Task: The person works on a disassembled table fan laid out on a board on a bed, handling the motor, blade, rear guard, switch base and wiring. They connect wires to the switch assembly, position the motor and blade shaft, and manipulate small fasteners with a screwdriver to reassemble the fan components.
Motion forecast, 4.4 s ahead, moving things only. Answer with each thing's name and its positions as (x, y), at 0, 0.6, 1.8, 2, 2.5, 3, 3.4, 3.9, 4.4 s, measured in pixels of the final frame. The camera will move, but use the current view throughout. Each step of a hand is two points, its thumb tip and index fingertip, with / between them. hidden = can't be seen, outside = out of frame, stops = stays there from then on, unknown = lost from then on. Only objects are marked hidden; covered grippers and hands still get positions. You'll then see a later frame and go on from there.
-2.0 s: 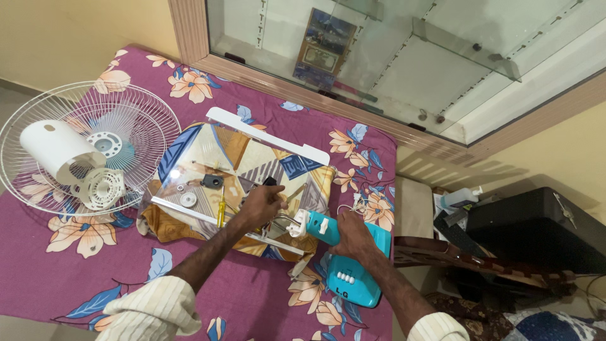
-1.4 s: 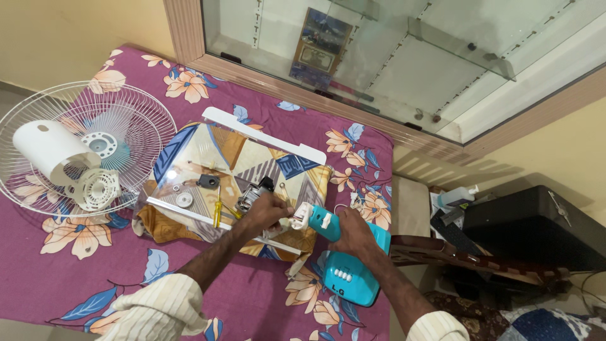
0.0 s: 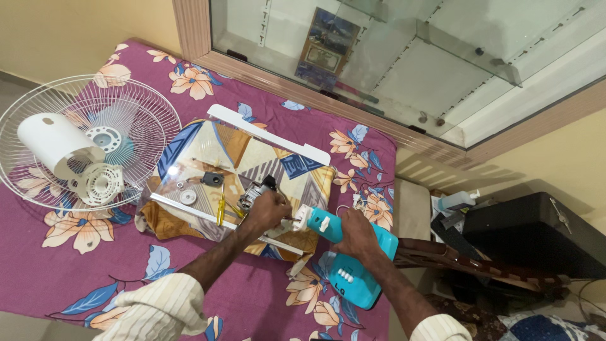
teal fan base with neck: (356, 258) (361, 241) (363, 239) (364, 238) (363, 233) (363, 233) (353, 258) (350, 259) (349, 252)
metal fan motor with shaft: (255, 194) (249, 192) (260, 214) (263, 211) (259, 209) (252, 193) (259, 193) (255, 196) (254, 195)
left hand: (288, 208)/(286, 212) (289, 197)/(285, 200) (290, 197)/(287, 189) (286, 182)/(285, 168) (283, 192)/(285, 174) (284, 183)/(286, 186) (291, 202)/(293, 206) (294, 202)/(297, 210) (294, 201)/(293, 202)
right hand: (335, 248)/(343, 221) (339, 232)/(346, 219) (341, 230)/(350, 217) (340, 232)/(349, 215) (337, 227)/(347, 206) (339, 229)/(349, 206) (334, 249)/(335, 217) (332, 250)/(337, 213) (313, 232)/(328, 213)

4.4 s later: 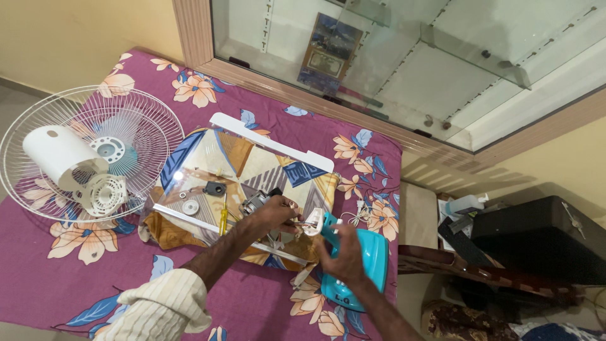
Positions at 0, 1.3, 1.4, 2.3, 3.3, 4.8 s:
teal fan base with neck: (352, 262) (358, 262) (358, 262) (364, 239) (342, 278) (368, 298)
metal fan motor with shaft: (257, 204) (262, 205) (262, 205) (262, 205) (269, 206) (318, 218)
left hand: (297, 210)/(296, 210) (291, 227)/(320, 214) (299, 231)/(317, 218) (327, 261)/(319, 230) (305, 238)/(277, 183) (339, 250)/(349, 215)
right hand: (316, 242)/(330, 222) (327, 258)/(330, 258) (331, 257)/(336, 256) (340, 259)/(345, 262) (329, 220)/(334, 223) (390, 259)/(393, 256)

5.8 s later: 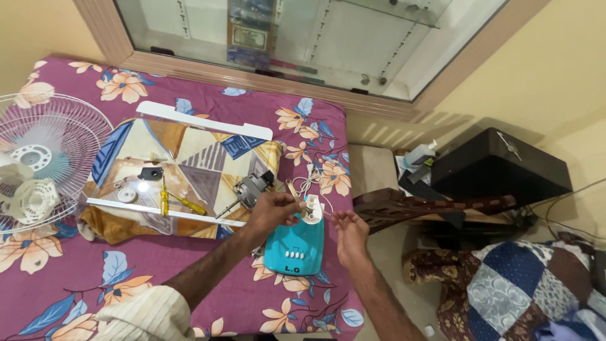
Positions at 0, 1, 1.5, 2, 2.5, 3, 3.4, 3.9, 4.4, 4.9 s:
right hand: (345, 218)/(346, 211) (324, 207)/(318, 205) (309, 215)/(307, 206) (309, 214)/(305, 208) (308, 213)/(304, 205) (308, 218)/(303, 210) (306, 215)/(304, 208) (307, 213)/(308, 209) (307, 218)/(309, 209) (311, 217)/(304, 207)

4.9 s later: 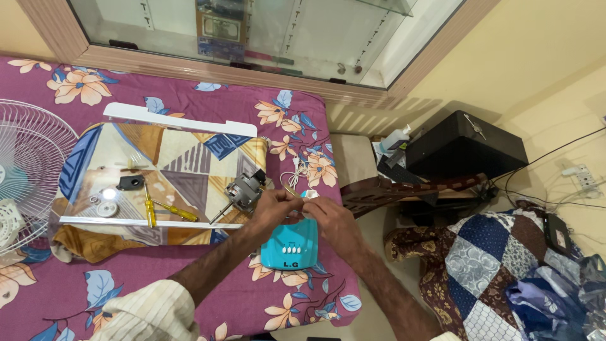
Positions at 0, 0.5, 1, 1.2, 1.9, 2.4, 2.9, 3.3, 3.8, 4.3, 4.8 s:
yellow-handled screwdriver: (177, 211) (177, 211) (177, 211) (177, 211) (177, 211) (177, 211) (177, 211) (177, 211) (177, 211) (177, 211) (159, 211)
left hand: (301, 200)/(301, 205) (301, 201)/(300, 207) (298, 203)/(298, 207) (298, 203)/(298, 208) (298, 204)/(300, 208) (299, 202)/(297, 209) (298, 201)/(298, 210) (297, 203)/(295, 213) (292, 208)/(291, 218) (214, 203)/(207, 202) (183, 227)/(187, 218)
right hand: (313, 214)/(306, 206) (309, 215)/(306, 208) (300, 214)/(304, 209) (299, 217)/(304, 209) (303, 213)/(309, 210) (301, 214)/(307, 209) (309, 222)/(309, 207) (310, 220)/(306, 209) (311, 216)/(309, 209) (294, 211)/(292, 207) (194, 251)/(193, 245)

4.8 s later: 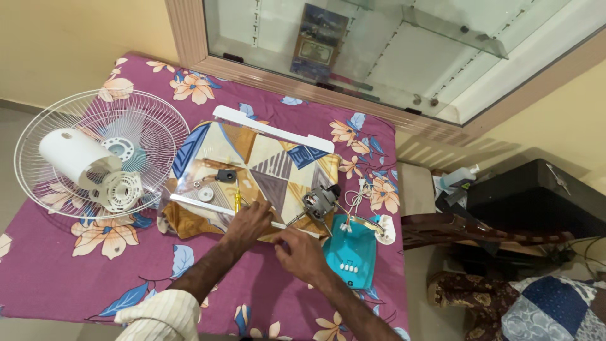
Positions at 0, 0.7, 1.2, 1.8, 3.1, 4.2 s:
yellow-handled screwdriver: (246, 204) hidden hidden (417, 220) (417, 241) (413, 234)
left hand: (259, 223)/(264, 215) (266, 223)/(269, 213) (294, 217)/(309, 208) (357, 208)/(347, 209) (373, 219)/(366, 223) (375, 220)/(368, 223)
right hand: (277, 246)/(276, 240) (285, 249)/(284, 243) (307, 222)/(307, 206) (408, 222)/(413, 213) (409, 244)/(408, 236) (408, 241)/(407, 230)

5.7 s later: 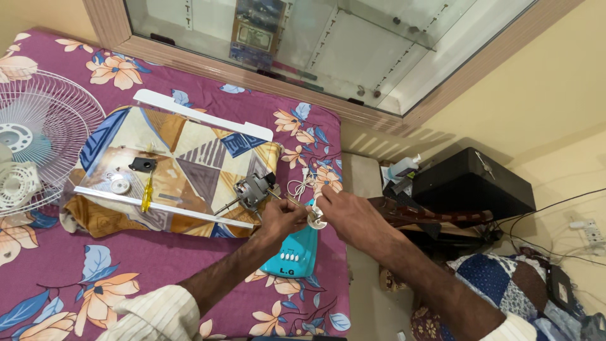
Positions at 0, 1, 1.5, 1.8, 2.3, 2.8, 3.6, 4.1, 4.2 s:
yellow-handled screwdriver: (319, 210) (323, 217) (318, 213) (322, 223) (333, 217) (331, 220) (329, 219) stops
right hand: (334, 217)/(328, 207) (332, 220)/(338, 219) (334, 219)/(328, 212) (333, 227)/(336, 224) (335, 225)/(334, 216) (332, 227)/(335, 221) (333, 226)/(336, 223) (329, 224)/(337, 214) (330, 222)/(335, 213)

